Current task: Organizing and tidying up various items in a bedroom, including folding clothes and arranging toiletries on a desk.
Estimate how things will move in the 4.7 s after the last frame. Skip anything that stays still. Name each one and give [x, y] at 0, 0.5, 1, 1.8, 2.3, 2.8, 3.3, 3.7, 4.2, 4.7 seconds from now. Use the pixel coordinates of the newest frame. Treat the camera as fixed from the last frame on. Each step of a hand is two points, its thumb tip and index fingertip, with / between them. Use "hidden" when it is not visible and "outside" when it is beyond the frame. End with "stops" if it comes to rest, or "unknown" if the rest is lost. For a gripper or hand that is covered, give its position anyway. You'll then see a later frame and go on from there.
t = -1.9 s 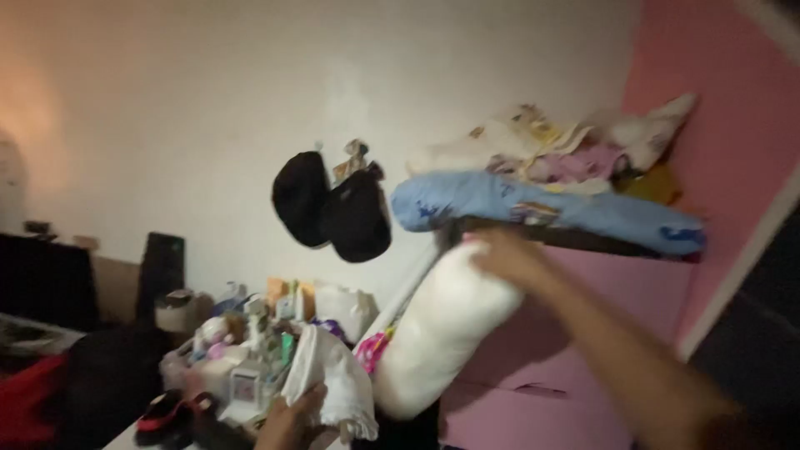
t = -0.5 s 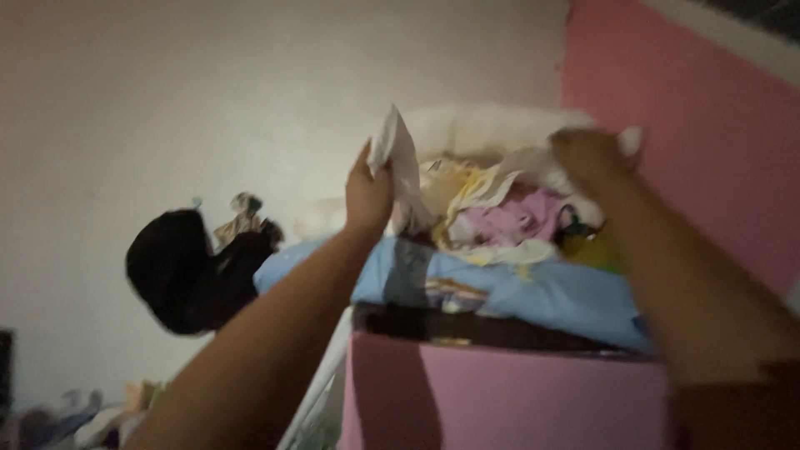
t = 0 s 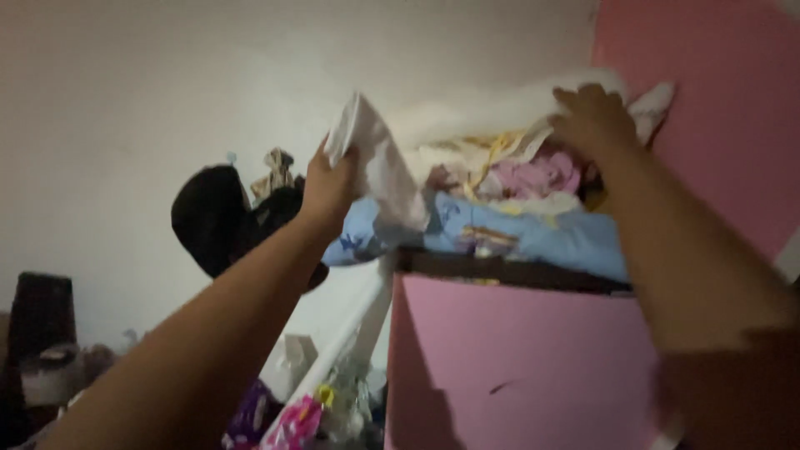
white bolster pillow: [500, 112] [469, 124] stops
folded white cloth: [375, 160] [371, 177] [380, 414] outside outside [534, 441] outside outside outside hidden
left hand: [354, 150]/[345, 132] [352, 166]/[354, 157] [366, 434]/[379, 405] outside outside [513, 445]/outside outside outside outside outside
right hand: [549, 123]/[552, 87] [528, 114]/[531, 88] outside/[428, 382] outside outside outside outside outside outside outside

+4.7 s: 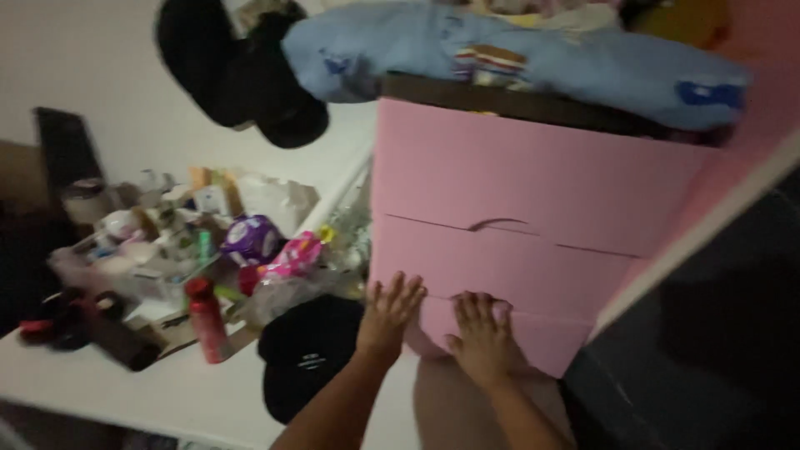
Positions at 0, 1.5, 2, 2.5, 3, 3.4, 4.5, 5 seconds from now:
pink plastic drawer: [481, 334] [411, 326] stops
black cap with white lettering: [308, 356] [294, 317] [165, 226] [38, 143] [121, 57] [233, 37] [268, 75] [265, 60]
left hand: [407, 327]/[426, 287] [277, 300]/[299, 294] [146, 233]/[190, 238] outside/[20, 86] [65, 26]/[68, 11] [178, 22]/[182, 11] [219, 116]/[216, 94] [234, 116]/[234, 94]
right hand: [448, 338]/[459, 298] [377, 398]/[370, 380] [270, 144]/[239, 156] [173, 81]/[176, 101] outside outside outside outside

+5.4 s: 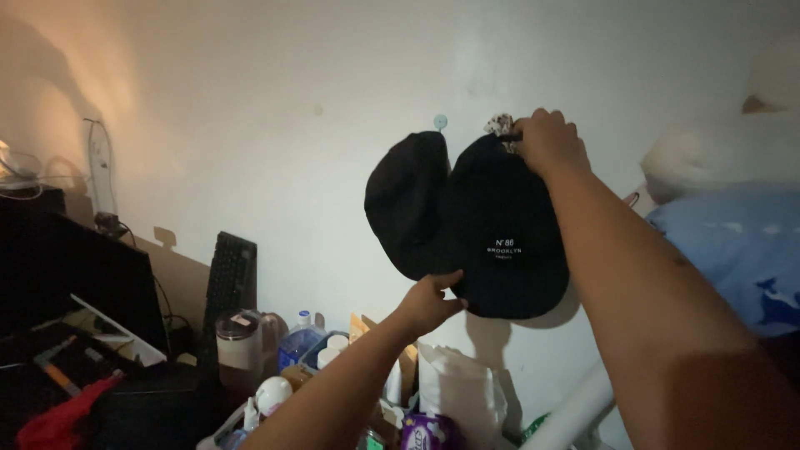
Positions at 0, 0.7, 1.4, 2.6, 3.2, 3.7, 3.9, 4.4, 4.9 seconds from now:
black cap with white lettering: [506, 231] [580, 319] outside outside [407, 287] [383, 191] [395, 163] [418, 205] [412, 208]
left hand: [466, 303]/[462, 270] [504, 288]/[461, 250] outside [522, 377]/[516, 369] [321, 257]/[318, 252] [310, 190]/[308, 187] [324, 161]/[327, 154] [379, 249]/[381, 233] [369, 256]/[361, 224]
right hand: [516, 148]/[515, 136] [532, 118]/[544, 128] [500, 213]/[509, 190] outside [513, 195]/[504, 202] [454, 108]/[460, 110] [455, 93]/[462, 98] [443, 116]/[445, 117] [424, 119]/[435, 110]

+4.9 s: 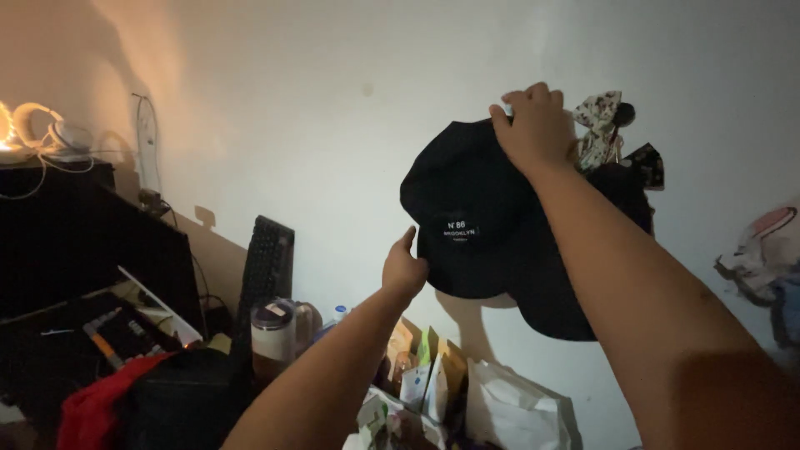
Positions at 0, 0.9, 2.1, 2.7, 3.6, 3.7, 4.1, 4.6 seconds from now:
black cap with white lettering: [469, 210] [467, 227] stops
red bottle: outside outside outside outside outside outside outside [478, 415]
left hand: [417, 259]/[410, 223] outside outside outside/[471, 446] outside outside outside outside
right hand: [494, 111]/[507, 101] outside outside [547, 449]/[544, 432] outside/[507, 440] outside/[504, 447] outside [475, 396]/[490, 366]

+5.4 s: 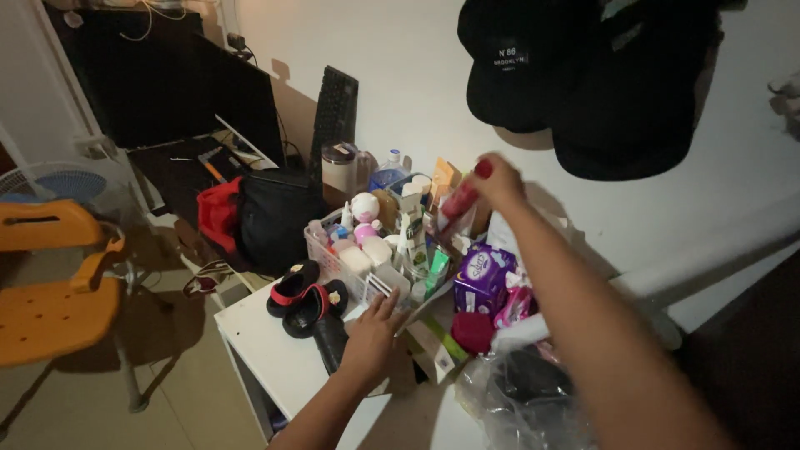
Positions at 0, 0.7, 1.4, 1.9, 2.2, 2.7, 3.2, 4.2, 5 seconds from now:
red bottle: [462, 196] [471, 194] [431, 188] [415, 189] [418, 197] stops
long black case: [332, 345] [332, 345] [332, 345] [332, 345] [332, 345] [332, 345] [325, 364] [366, 431] outside
green and white box: [438, 347] [438, 347] [438, 347] [438, 347] [438, 347] [438, 347] [438, 347] [438, 347] [439, 328]
left hand: [394, 339]/[407, 312] [400, 346]/[409, 313] [395, 302]/[402, 288] [384, 297]/[365, 269] [383, 297]/[369, 278] [374, 266]/[364, 251] [324, 351]/[312, 318] [352, 359]/[342, 340] [363, 365]/[360, 356]
right hand: [470, 179]/[480, 160] [471, 176]/[480, 156] [429, 169]/[437, 145] [412, 193]/[415, 166] [424, 191]/[434, 155] [450, 294]/[457, 262] [405, 386]/[405, 356] outside/[420, 405] [443, 348]/[456, 317]

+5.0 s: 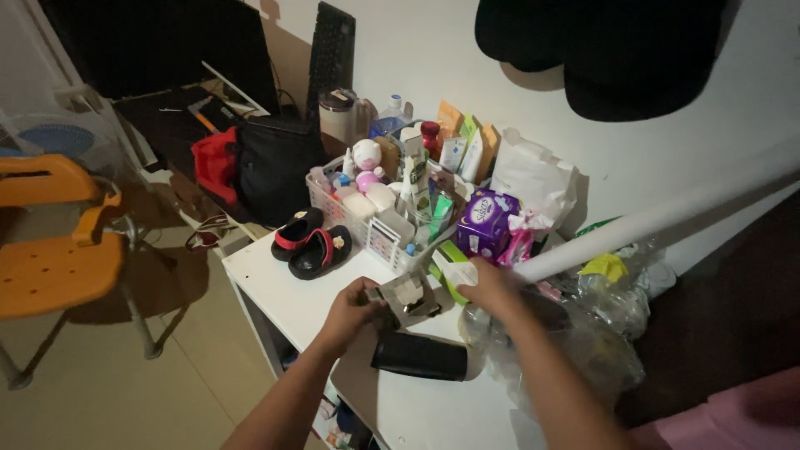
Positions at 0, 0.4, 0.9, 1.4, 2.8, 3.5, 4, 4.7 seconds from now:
flat cardboard blister pack: [408, 300] [425, 296] [392, 287] [430, 308] [441, 314] [441, 314] [441, 314] hidden
green and white box: [454, 270] [452, 270] [457, 269] [451, 266] [465, 260] [450, 245] [458, 248] [447, 281]
left hand: [384, 303]/[381, 295] [397, 305]/[395, 298] [364, 300]/[359, 291] [398, 316]/[398, 295] [451, 275]/[427, 223] [425, 244]/[432, 222] [411, 231]/[460, 244] [473, 228]/[460, 254]
right hand: [459, 288]/[471, 260] [464, 291]/[469, 260] [418, 310]/[426, 291] [461, 287]/[461, 282] [501, 260]/[478, 263] [477, 277]/[477, 256] [464, 298]/[482, 267] [432, 320]/[502, 250]

